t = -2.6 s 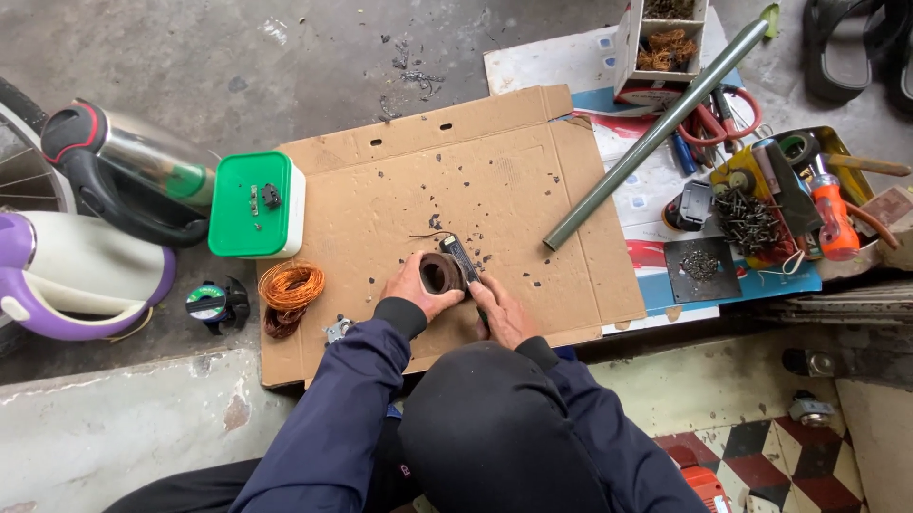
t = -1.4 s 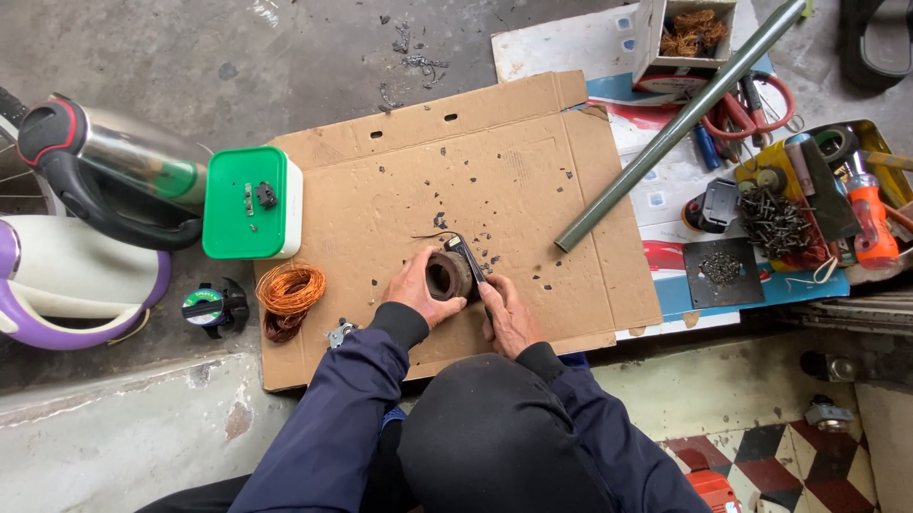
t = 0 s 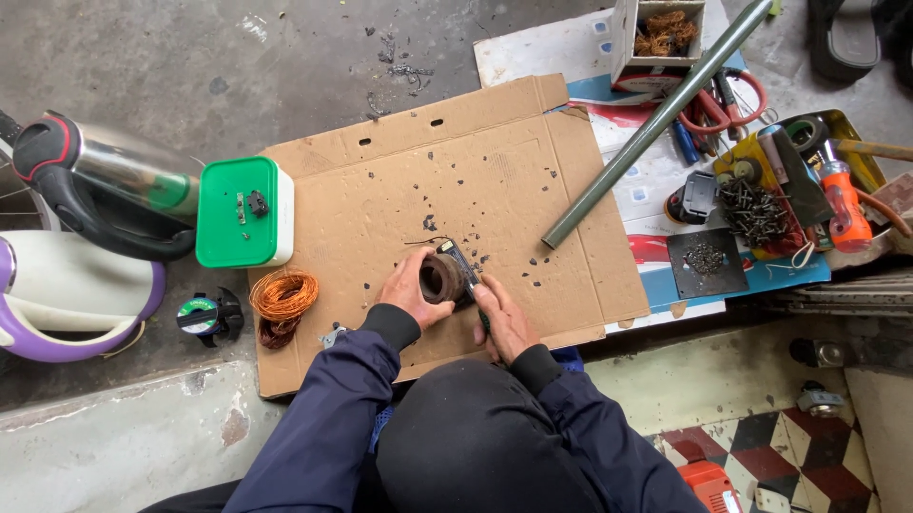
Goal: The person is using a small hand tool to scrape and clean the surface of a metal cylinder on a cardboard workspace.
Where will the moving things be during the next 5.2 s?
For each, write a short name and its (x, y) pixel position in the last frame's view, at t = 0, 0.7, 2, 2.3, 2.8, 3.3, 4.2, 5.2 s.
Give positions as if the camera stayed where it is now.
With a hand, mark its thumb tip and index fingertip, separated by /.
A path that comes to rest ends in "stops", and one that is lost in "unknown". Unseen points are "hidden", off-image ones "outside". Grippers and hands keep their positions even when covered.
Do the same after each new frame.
left hand: (454, 307)/(432, 250) (463, 296)/(426, 256) (464, 299)/(427, 257) (467, 299)/(424, 267) (466, 301)/(428, 268) (464, 301)/(426, 266) (469, 295)/(426, 261) (466, 302)/(431, 262)

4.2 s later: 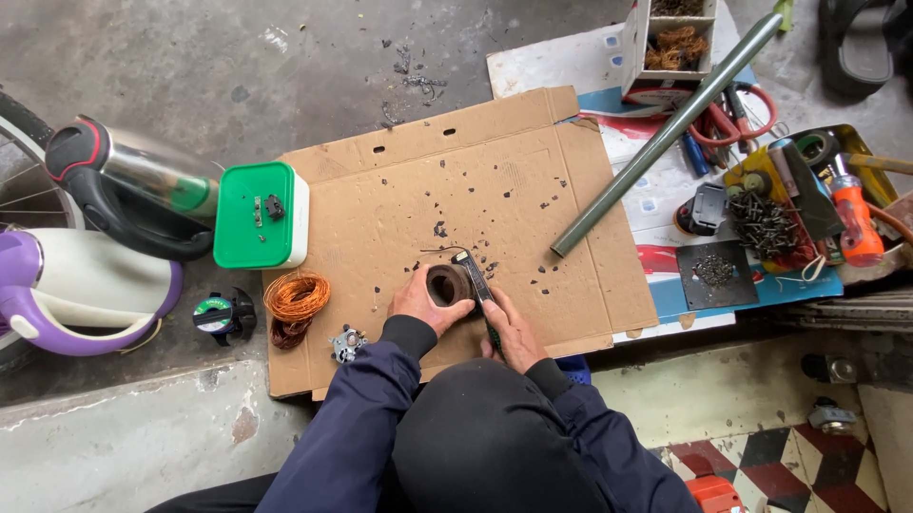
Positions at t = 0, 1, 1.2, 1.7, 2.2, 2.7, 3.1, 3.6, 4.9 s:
left hand: (475, 301)/(433, 266) (472, 308)/(438, 267) (473, 304)/(438, 265) (474, 307)/(438, 266) (471, 311)/(440, 263) (468, 312)/(440, 263) (468, 312)/(441, 263) (464, 316)/(442, 260) (473, 309)/(439, 265)

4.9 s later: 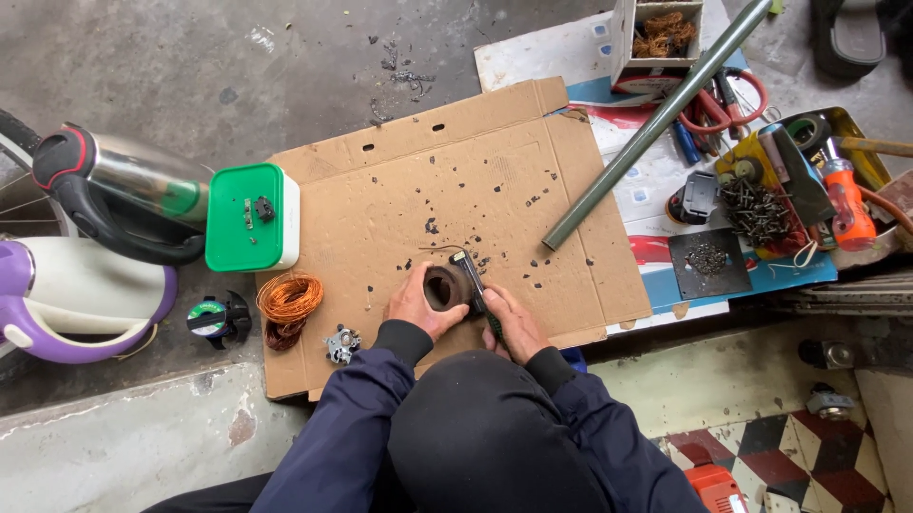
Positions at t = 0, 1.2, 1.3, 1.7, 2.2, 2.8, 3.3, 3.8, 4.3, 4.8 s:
rusty hollow metal cylinder: (447, 288) (450, 290) (449, 287) (445, 287) (443, 289) (443, 288) (446, 288) (451, 291) (445, 303) (399, 310)
green-handled knife: (486, 308) (487, 306) (489, 309) (484, 307) (484, 312) (485, 311) (488, 310) (488, 309) (515, 312) (497, 279)
left hand: (466, 308)/(431, 265) (466, 312)/(436, 260) (473, 304)/(430, 255) (468, 307)/(428, 267) (466, 308)/(430, 268) (466, 311)/(431, 266) (466, 303)/(430, 266) (470, 309)/(435, 272) (466, 327)/(428, 274) (426, 324)/(374, 298)
right hand: (489, 292)/(487, 289) (487, 297)/(487, 294) (490, 293)/(488, 292) (484, 294)/(484, 290) (478, 295)/(481, 293) (482, 296)/(483, 290) (491, 294)/(490, 291) (485, 293)/(488, 291) (483, 308)/(508, 289) (468, 297)/(491, 258)

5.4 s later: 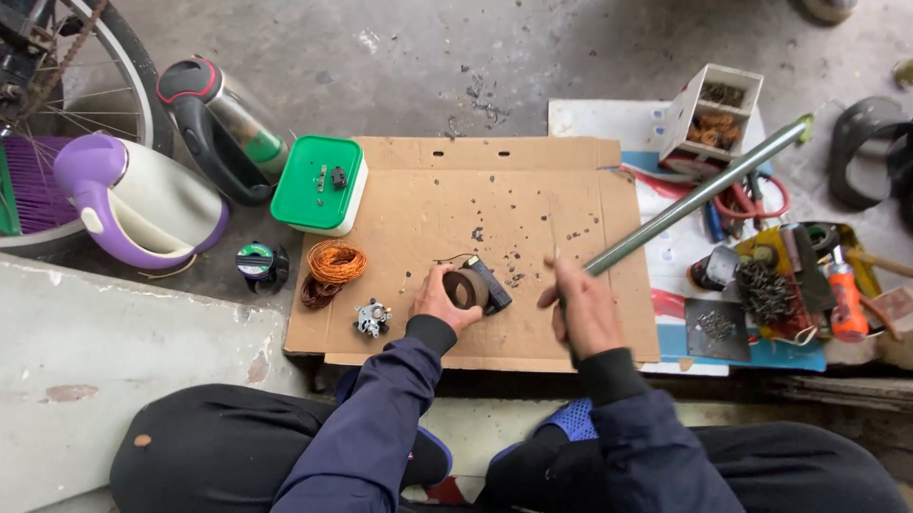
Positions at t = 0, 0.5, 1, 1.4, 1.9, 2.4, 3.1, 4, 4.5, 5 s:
green-handled knife: (562, 302) (530, 324) (508, 321) (516, 321) (501, 317) (501, 314) (507, 313) (516, 311) (505, 306) (508, 307)
left hand: (477, 309)/(453, 268) (482, 313)/(459, 270) (487, 305)/(455, 261) (491, 300)/(454, 260) (491, 302)/(455, 261) (487, 306)/(457, 265) (489, 304)/(461, 262) (494, 297)/(458, 260) stops
right hand: (561, 253)/(540, 297) (537, 301)/(516, 303) (518, 304)/(519, 301) (525, 303)/(522, 300) (508, 306)/(512, 296) (508, 301)/(510, 294) (513, 297)/(513, 291) (522, 295)/(521, 292) (513, 293)/(510, 289) (514, 291)/(511, 289)

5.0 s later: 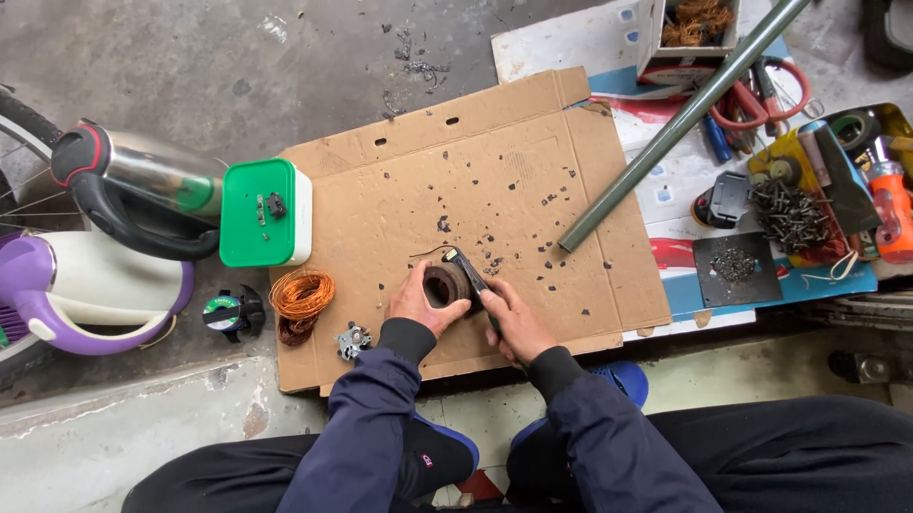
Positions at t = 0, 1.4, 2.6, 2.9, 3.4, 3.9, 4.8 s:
green-handled knife: (486, 308) (486, 311) (490, 314) (490, 310) (515, 322) (501, 313) (493, 308)
right hand: (486, 292)/(489, 284) (486, 296)/(491, 285) (491, 298)/(492, 285) (491, 301)/(493, 289) (515, 290)/(508, 295) (504, 292)/(513, 275) (492, 290)/(497, 276)

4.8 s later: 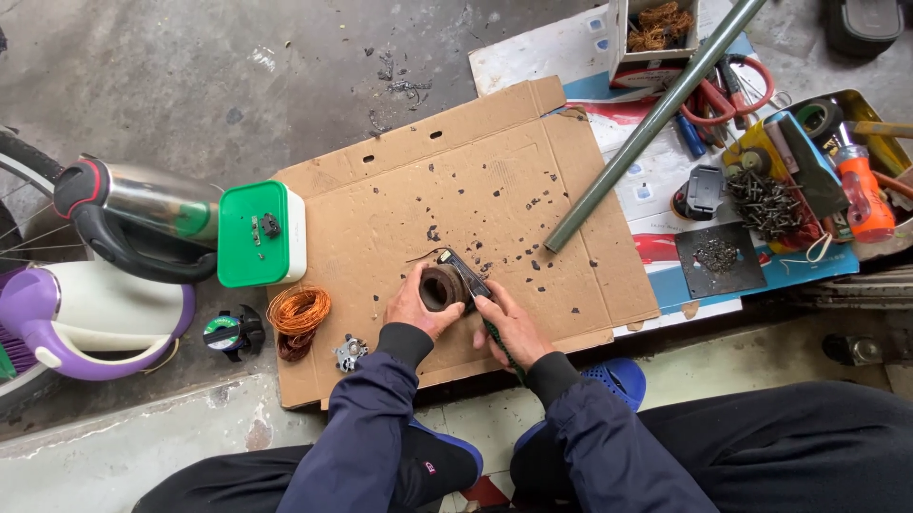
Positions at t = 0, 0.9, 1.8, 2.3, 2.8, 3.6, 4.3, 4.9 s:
green-handled knife: (484, 316) (482, 312) (486, 307) (501, 308) (488, 316) (488, 312) (502, 315) (489, 310)
right hand: (482, 299)/(487, 284) (478, 299)/(482, 286) (481, 293)/(486, 285) (499, 285)/(493, 279) (488, 304)/(495, 288) (485, 294)/(486, 284) (498, 292)/(500, 284) (487, 298)/(489, 285)

